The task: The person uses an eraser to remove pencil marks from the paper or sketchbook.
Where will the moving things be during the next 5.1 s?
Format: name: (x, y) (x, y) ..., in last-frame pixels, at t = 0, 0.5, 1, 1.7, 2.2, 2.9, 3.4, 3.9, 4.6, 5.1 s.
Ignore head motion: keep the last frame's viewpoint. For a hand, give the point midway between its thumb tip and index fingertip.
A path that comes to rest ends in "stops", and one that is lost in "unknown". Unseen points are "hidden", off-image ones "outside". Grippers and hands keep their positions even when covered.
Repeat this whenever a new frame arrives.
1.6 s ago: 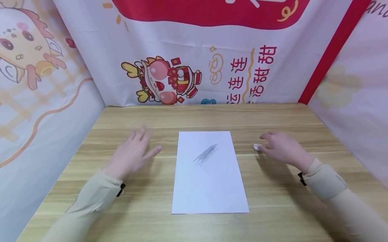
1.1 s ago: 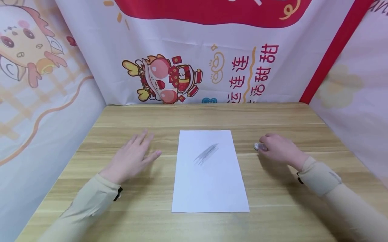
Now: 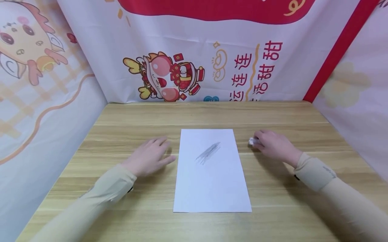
small white eraser: (253, 141) (246, 140) (229, 140) (222, 138) (221, 139) (219, 138) (220, 139) stops
left hand: (171, 152) (184, 146) (199, 144) stops
right hand: (251, 144) (242, 142) (225, 142) (218, 139) (218, 140) stops

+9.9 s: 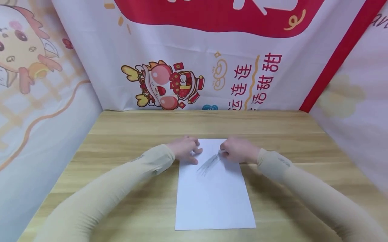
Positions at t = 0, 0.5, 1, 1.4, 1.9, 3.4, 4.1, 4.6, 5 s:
small white eraser: (221, 153) (224, 161) (223, 159) (223, 160) (224, 160) (223, 161) (224, 160) (224, 159) (222, 157)
right hand: (221, 155) (227, 162) (225, 160) (227, 161) (226, 162) (225, 162) (224, 162) (225, 162) (221, 160)

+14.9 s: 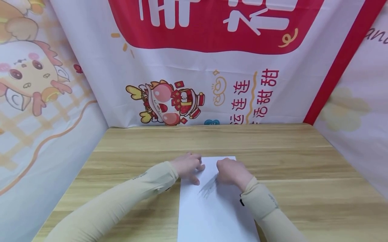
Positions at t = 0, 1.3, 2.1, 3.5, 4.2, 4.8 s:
small white eraser: hidden (217, 174) (218, 179) (221, 182) stops

